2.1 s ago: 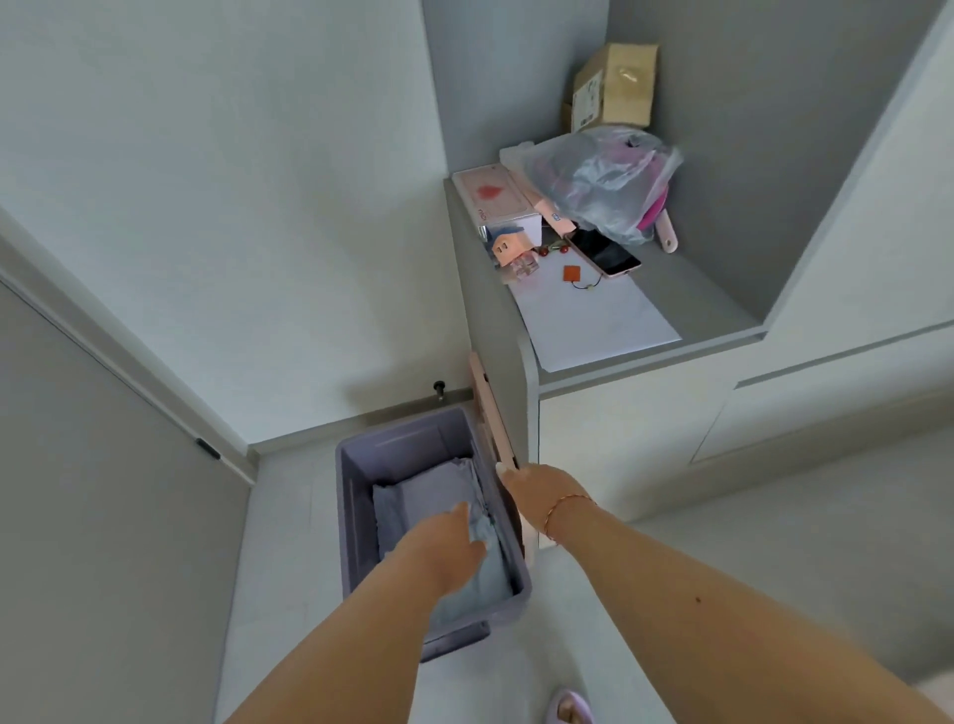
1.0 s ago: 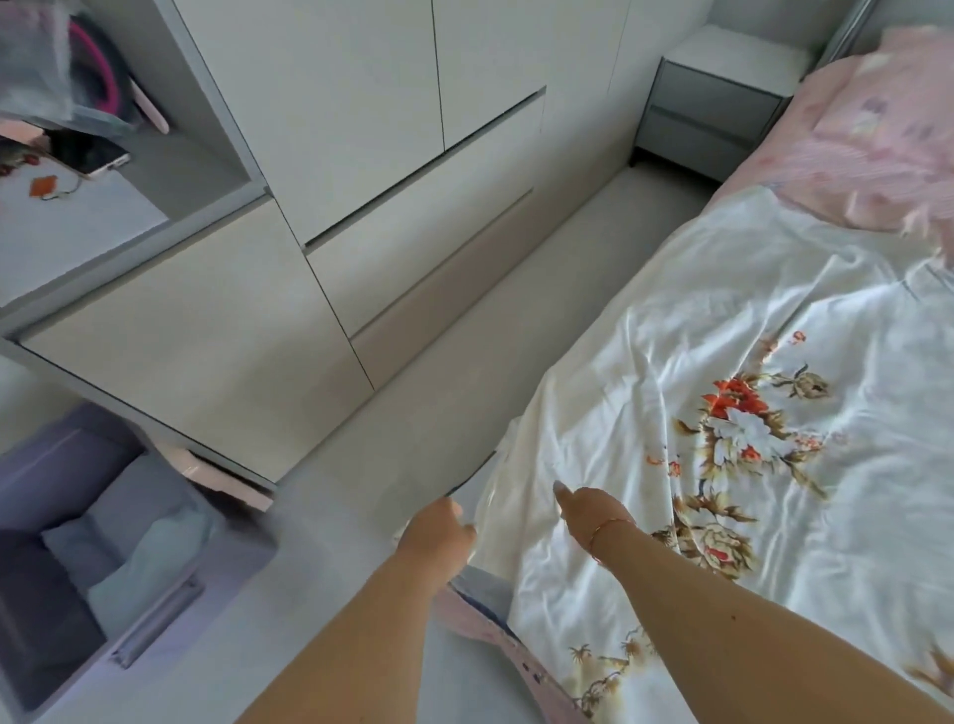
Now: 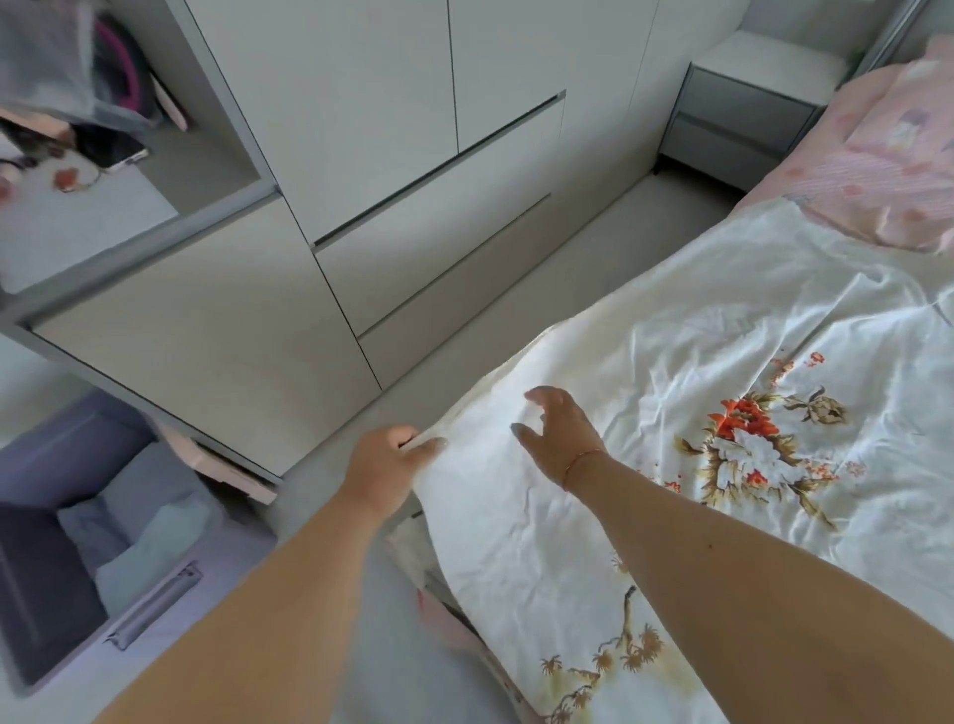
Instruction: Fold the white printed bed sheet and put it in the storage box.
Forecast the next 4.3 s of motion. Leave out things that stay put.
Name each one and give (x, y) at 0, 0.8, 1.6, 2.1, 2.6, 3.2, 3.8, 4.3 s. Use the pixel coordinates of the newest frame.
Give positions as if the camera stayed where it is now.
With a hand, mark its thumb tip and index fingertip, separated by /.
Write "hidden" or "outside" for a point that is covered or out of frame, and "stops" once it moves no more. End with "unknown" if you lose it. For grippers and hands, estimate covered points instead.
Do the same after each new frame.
white floral printed bed sheet: (715, 455) (856, 569) outside outside hidden hidden hidden hidden
left hand: (449, 441)/(405, 459) (543, 524)/(516, 563) outside unknown
right hand: (518, 424)/(527, 394) (679, 424)/(695, 432) outside outside unknown

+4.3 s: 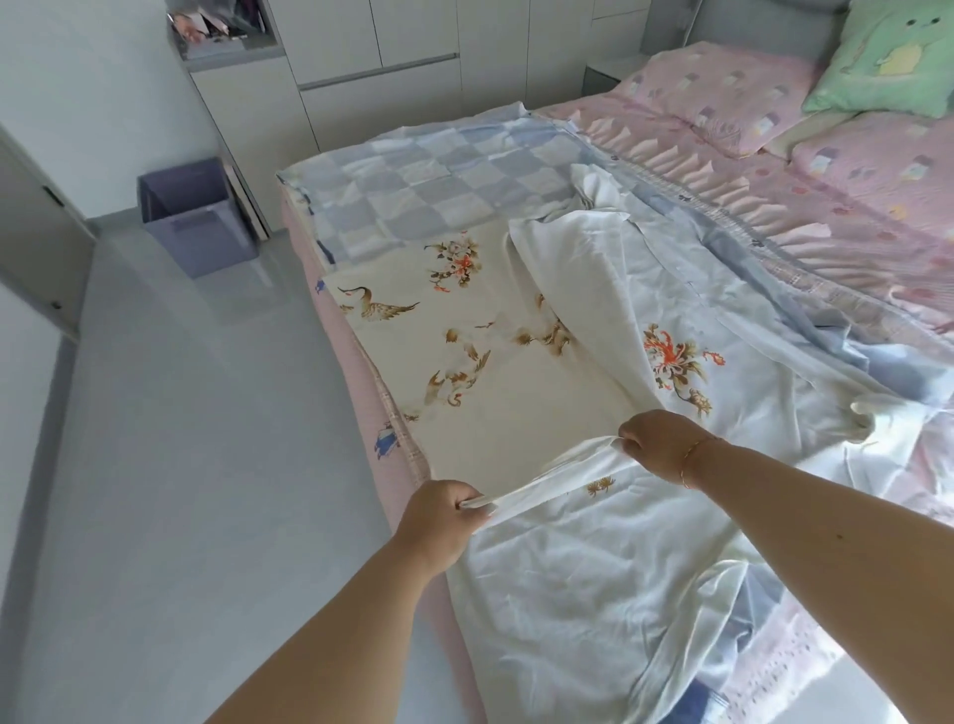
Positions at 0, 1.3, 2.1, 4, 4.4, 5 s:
white floral printed bed sheet: (596, 411) (652, 443) (666, 380) (705, 365) (679, 378) (659, 379)
left hand: (490, 504)/(484, 522) (672, 638)/(651, 622) (855, 518)/(826, 498) (809, 425)/(775, 410) (688, 412)/(649, 396) (737, 417)/(724, 401)
right hand: (615, 433)/(641, 451) (750, 571)/(734, 558) (913, 458)/(872, 446) (860, 381)/(830, 375) unknown

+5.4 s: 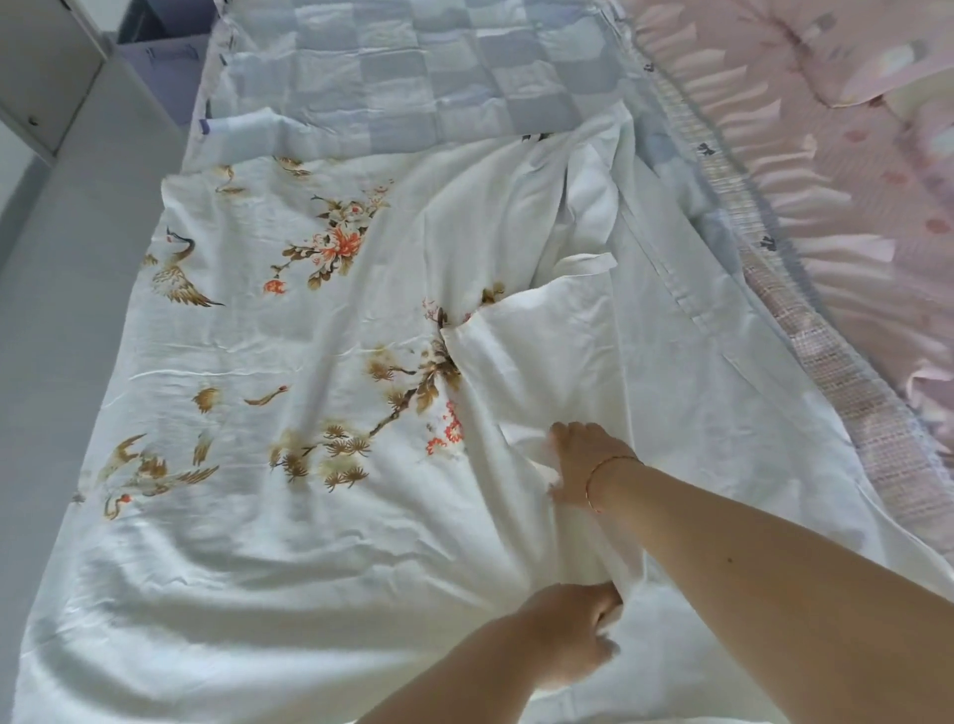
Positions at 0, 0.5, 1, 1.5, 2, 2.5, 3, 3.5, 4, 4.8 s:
white floral printed bed sheet: (447, 418) (477, 414) (518, 401) (525, 403) (535, 417) (549, 415) (531, 401) (568, 414) (576, 426) (483, 458)
left hand: (612, 635)/(598, 625) (569, 456)/(550, 462) (722, 489)/(770, 445) (672, 556)/(656, 523) (691, 553)/(673, 541) (684, 573)/(689, 552) (671, 586)/(697, 559) (716, 676)/(760, 641) outside/(770, 693) (359, 691)/(342, 626)
right hand: (549, 487)/(554, 438) (585, 495)/(585, 490) (756, 368)/(727, 395) (690, 443)/(687, 440) (711, 438)/(700, 433) (787, 408)/(809, 413) (773, 389)/(781, 397) outside outside (517, 617)/(524, 572)

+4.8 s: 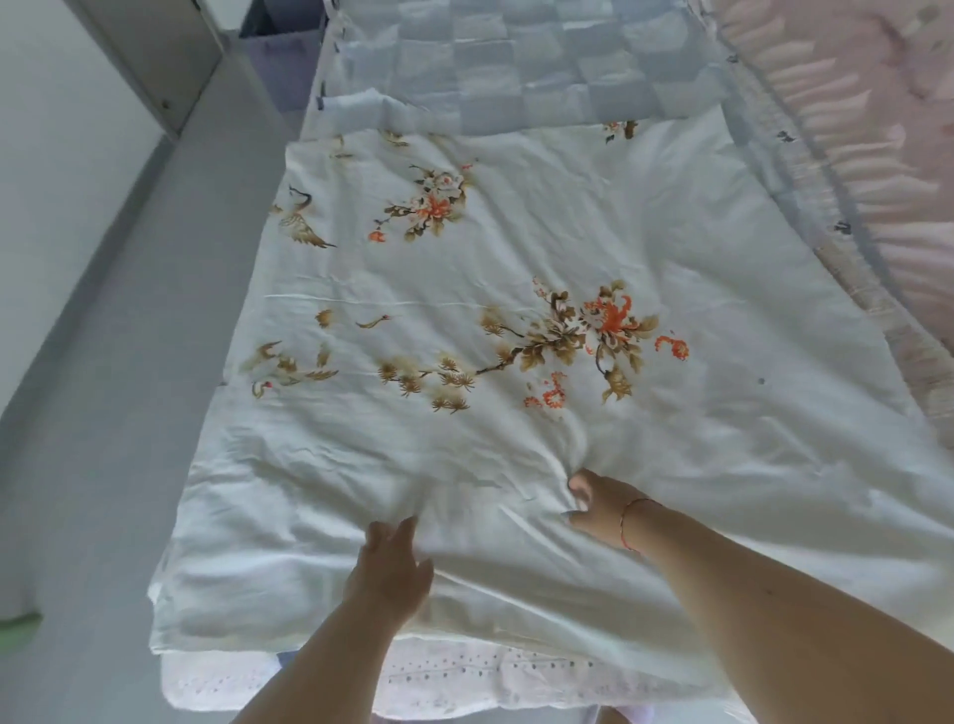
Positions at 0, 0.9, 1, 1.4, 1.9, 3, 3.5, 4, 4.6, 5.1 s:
white floral printed bed sheet: (544, 381) (383, 398) (374, 404) (369, 382) (341, 378) (359, 371) (362, 344) (403, 314) (377, 227) (397, 162)
left hand: (428, 551)/(414, 505) (157, 606)/(150, 600) (149, 613)/(150, 613) (151, 610)/(165, 578) (101, 691)/(103, 680) (106, 555)/(162, 532) (137, 422)/(64, 429) (207, 289)/(173, 300) (222, 147)/(225, 185) (268, 112)/(264, 143)
right hand: (564, 513)/(572, 485) (169, 622)/(180, 578) (128, 644)/(143, 582) (134, 616)/(145, 599) (100, 618)/(64, 638) (209, 475)/(205, 498) (273, 492)/(276, 497) (351, 303)/(376, 342) (357, 137)/(357, 191) (363, 77)/(367, 111)

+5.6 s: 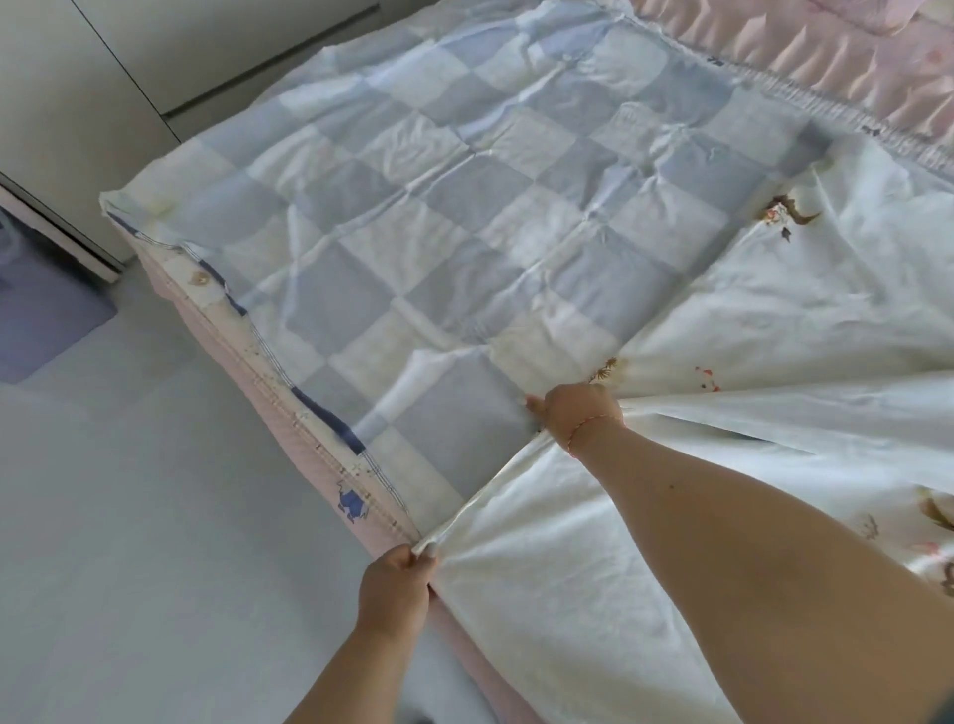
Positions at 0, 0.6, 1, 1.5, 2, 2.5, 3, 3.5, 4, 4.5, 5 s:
white floral printed bed sheet: (730, 448) (806, 468) (806, 468) (834, 458) (850, 448) (821, 446) (830, 445) (804, 461) (816, 476) (780, 534) (734, 567)
left hand: (439, 547)/(436, 576) (611, 505)/(617, 476) (655, 454)/(678, 428) (767, 433)/(797, 426) (772, 334)/(751, 345) (711, 356)/(659, 335) (754, 368)/(734, 392) (681, 329)/(631, 323) (709, 372)/(674, 396) (736, 421)/(689, 427) (580, 482)/(545, 415)
right hand: (528, 394)/(560, 414) (673, 448)/(671, 449) (795, 489)/(805, 475) (832, 509)/(820, 497) (835, 487)/(818, 479) outside outside/(921, 552) outside outside/(938, 636) (953, 664)/(929, 697) outside

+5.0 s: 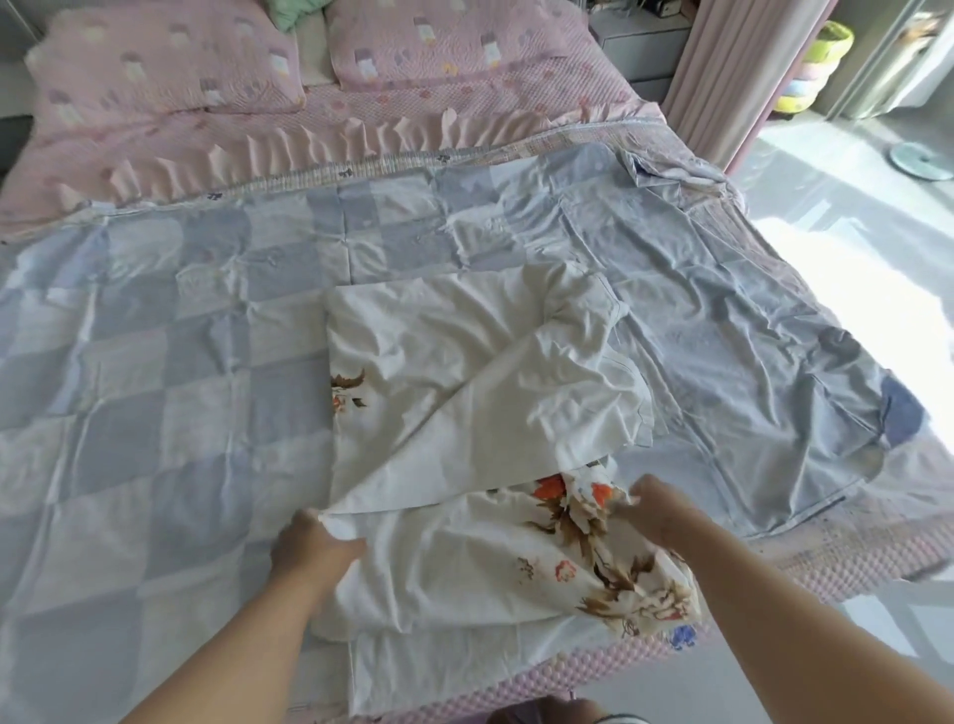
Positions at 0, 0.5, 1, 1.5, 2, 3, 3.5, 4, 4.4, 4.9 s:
white floral printed bed sheet: (492, 478) (491, 441) (480, 419) (450, 384) (464, 402) (487, 400) (393, 401) (314, 432) (308, 415) (338, 412)
left hand: (377, 546)/(328, 531) (501, 464)/(492, 442) (506, 475)/(494, 433) (350, 390)/(350, 382) (373, 405)/(342, 424) (408, 435)/(385, 453) (236, 364)/(217, 370) (151, 350)/(102, 367) (405, 421)/(401, 400) (440, 409)/(434, 381)
right hand: (614, 497)/(636, 498) (588, 363)/(595, 391) (586, 362)/(592, 379) (427, 240)/(425, 240) (530, 330)/(571, 344) (545, 415)/(560, 422) (411, 455)/(418, 467) unknown

